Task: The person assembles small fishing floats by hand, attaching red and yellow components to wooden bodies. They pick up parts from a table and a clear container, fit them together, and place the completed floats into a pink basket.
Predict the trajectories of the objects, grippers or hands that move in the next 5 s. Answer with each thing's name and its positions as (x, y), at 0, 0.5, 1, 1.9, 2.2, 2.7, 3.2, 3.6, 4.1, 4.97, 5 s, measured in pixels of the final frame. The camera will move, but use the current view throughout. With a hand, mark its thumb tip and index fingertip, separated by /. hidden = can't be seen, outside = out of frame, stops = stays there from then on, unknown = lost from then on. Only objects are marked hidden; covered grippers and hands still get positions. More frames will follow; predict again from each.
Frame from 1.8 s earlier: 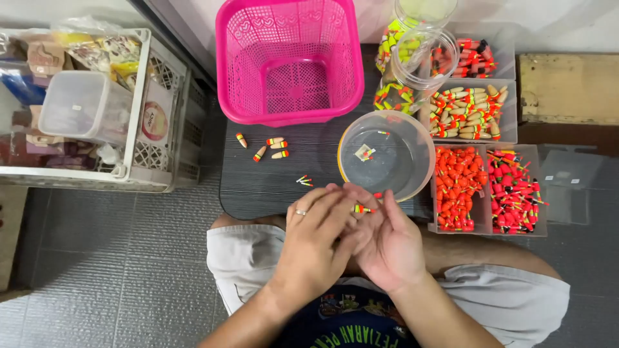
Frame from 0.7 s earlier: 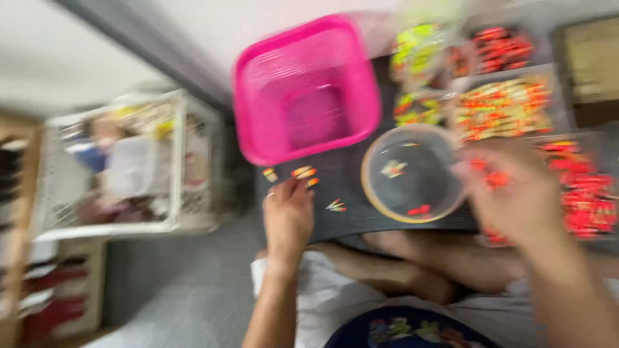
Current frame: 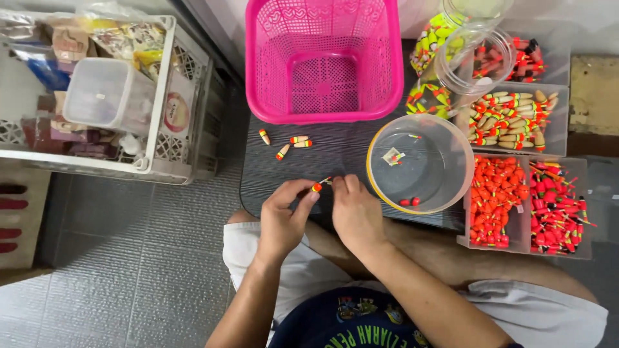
wooden float body with red and yellow cap: (315, 189) (314, 194) (327, 215) (342, 229) (345, 233) (348, 242) (352, 239) (338, 216) (306, 184) (315, 187) (315, 187)
wooden float body with red and yellow cap: (282, 152) (282, 152) (282, 152) (282, 152) (282, 152) (282, 152) (282, 152) (282, 152) (282, 152) (368, 207) (369, 207)
thin white striped float stem: (335, 188) (337, 189) (337, 213) (352, 229) (354, 232) (360, 243) (358, 233) (357, 226) (361, 238) (392, 232) (392, 230)
left hand: (317, 193)/(315, 184) (313, 196)/(315, 188) (326, 218)/(332, 207) (341, 232)/(347, 222) (340, 236)/(346, 224) (344, 243)/(354, 233) (336, 239)/(353, 231) (337, 220)/(338, 210) (311, 190)/(306, 178) (367, 212)/(371, 199) (373, 213)/(375, 203)
right hand: (335, 189)/(338, 184) (343, 194)/(347, 192) (343, 215)/(338, 211) (361, 225)/(353, 225) (365, 233)/(357, 228) (366, 241)/(358, 239) (371, 239)/(361, 233) (363, 225)/(356, 224) (364, 243)/(360, 235) (399, 236)/(391, 243) (400, 233)/(390, 240)

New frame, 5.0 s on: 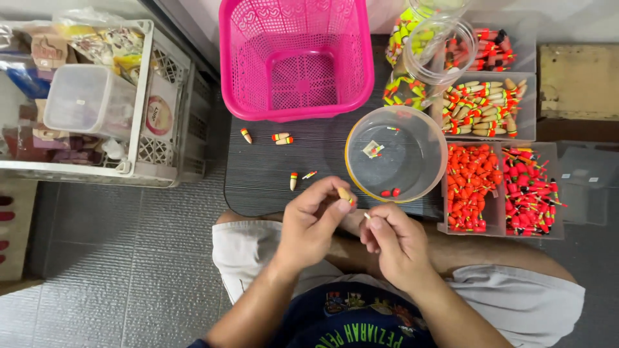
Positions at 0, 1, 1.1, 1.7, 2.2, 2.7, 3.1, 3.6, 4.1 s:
wooden float body with red and yellow cap: (345, 195) (351, 199) (352, 199) (356, 207) (358, 208) (349, 202) (360, 213) (371, 217) (371, 206)
left hand: (347, 201)/(350, 192) (349, 198)/(350, 191) (350, 199)/(350, 192) (356, 210)/(354, 201) (359, 204)/(364, 202) (346, 203)/(353, 200) (360, 215)/(365, 209) (365, 217)/(372, 212) (364, 207)/(371, 199)
right hand: (376, 219)/(367, 227) (371, 214)/(364, 214) (369, 217)/(366, 212) (375, 215)/(373, 235) (378, 217)/(368, 222) (378, 220)/(368, 210) (382, 211)/(376, 235) (387, 217)/(378, 228) (387, 204)/(380, 224)

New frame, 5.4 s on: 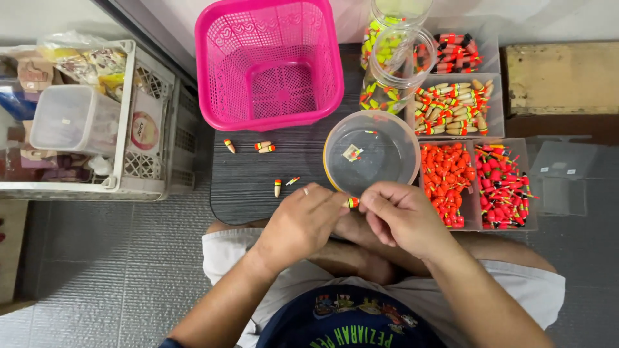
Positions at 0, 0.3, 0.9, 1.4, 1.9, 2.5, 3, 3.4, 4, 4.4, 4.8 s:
wooden float body with red and yellow cap: (278, 188) (278, 188) (278, 188) (278, 188) (271, 182) (268, 184) (275, 200) (289, 217) (300, 234) (306, 219) (270, 227)
wooden float body with red and yellow cap: (350, 202) (363, 202) (425, 180) hidden hidden hidden hidden hidden hidden hidden hidden
thin white striped float stem: (292, 181) (292, 181) (292, 181) (292, 181) (292, 181) (293, 184) (299, 202) (296, 215) (303, 231) (307, 241) hidden
left hand: (351, 211)/(352, 200) (365, 207)/(362, 191) (254, 215)/(268, 175) (259, 174)/(258, 161) (273, 186)/(272, 179) (273, 188)/(270, 181) (283, 205)/(280, 195) (295, 221)/(295, 210) (302, 234)/(304, 229) (310, 223)/(312, 216) (269, 228)/(272, 221)
right hand: (367, 193)/(362, 214) (410, 178)/(361, 170) (445, 165)/(427, 135) (488, 92)/(503, 74) (303, 233)/(298, 225) (297, 187)/(301, 185) (304, 205)/(301, 197) (302, 213)/(297, 215) (313, 231)/(313, 237) (336, 210)/(326, 211) (359, 243)/(357, 238)

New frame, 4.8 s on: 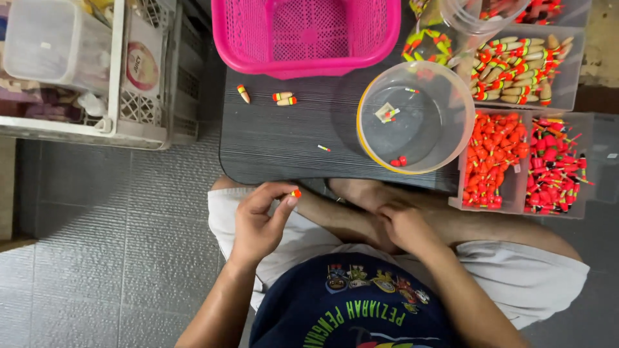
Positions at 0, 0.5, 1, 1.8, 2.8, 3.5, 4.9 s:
wooden float body with red and yellow cap: (295, 194) (311, 234) (338, 238) (312, 186) (342, 190) (348, 202) (305, 208)
thin white striped float stem: hidden hidden hidden hidden (355, 191) hidden (387, 205)
left hand: (293, 194)/(296, 187) (312, 236)/(313, 230) (339, 242)/(341, 237) (310, 187)/(315, 179) (339, 192)/(345, 182) (345, 206)/(349, 196) (300, 208)/(320, 209)
right hand: (379, 214)/(376, 208) (339, 207)/(342, 207) (332, 207)/(336, 207) (418, 94)/(417, 108) (365, 193)/(351, 191) (370, 207)/(357, 199) (390, 212)/(384, 204)

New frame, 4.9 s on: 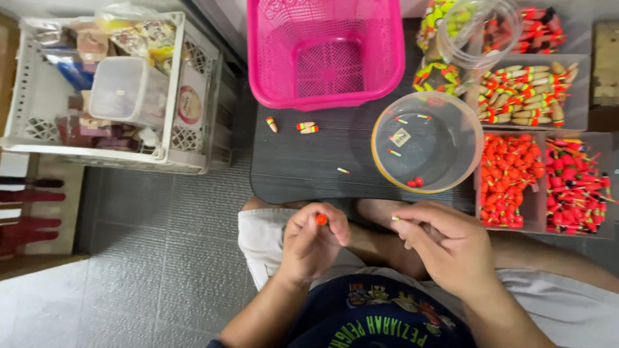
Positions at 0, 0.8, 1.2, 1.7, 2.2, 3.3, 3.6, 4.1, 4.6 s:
wooden float body with red and yellow cap: (321, 219) (310, 235) (314, 237) (338, 236) (355, 236) (369, 234) (358, 208) (339, 198) (344, 197)
thin white striped float stem: (396, 218) (357, 275) (350, 281) (372, 268) (365, 238) (401, 180) (409, 167) hidden hidden
left hand: (317, 219)/(335, 221) (313, 233)/(322, 243) (313, 230)/(325, 245) (331, 233)/(346, 234) (352, 237)/(358, 229) (366, 233)/(369, 229) (358, 212)/(362, 200) (332, 199)/(340, 189) (335, 196)/(349, 191)
right hand: (399, 225)/(394, 217) (365, 275)/(358, 274) (357, 281)/(350, 278) (375, 269)/(370, 264) (370, 241)/(368, 234) (376, 230)/(374, 241) (414, 164)/(413, 163) (402, 133)/(408, 140) (397, 161)/(390, 152)

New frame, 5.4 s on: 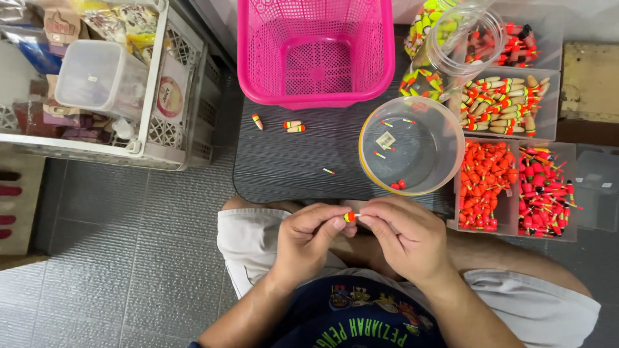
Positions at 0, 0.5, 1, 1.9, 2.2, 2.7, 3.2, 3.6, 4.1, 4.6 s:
wooden float body with red and yellow cap: (347, 217) (354, 220) (356, 224) (355, 229) (359, 221) (360, 229) (368, 227) (368, 225) (376, 220) (379, 209)
thin white striped float stem: (358, 215) (364, 219) (364, 222) (364, 228) hidden hidden hidden hidden hidden (396, 207)
left hand: (343, 217)/(351, 210) (351, 221)/(359, 214) (338, 227)/(353, 221) (350, 229)/(361, 219) (353, 228)/(363, 208) (359, 231)/(357, 221) (365, 235)/(368, 216) (363, 230)/(371, 217) (374, 226)/(380, 215) (363, 218)/(366, 182)
right hand: (364, 212)/(361, 211) (371, 217)/(367, 218) (365, 220)/(359, 221) (370, 226)/(361, 230) (370, 216)/(368, 238) (376, 223)/(379, 246) (381, 224)/(386, 250) (379, 221)/(382, 245) (382, 217)/(385, 238) (388, 213)/(382, 202)

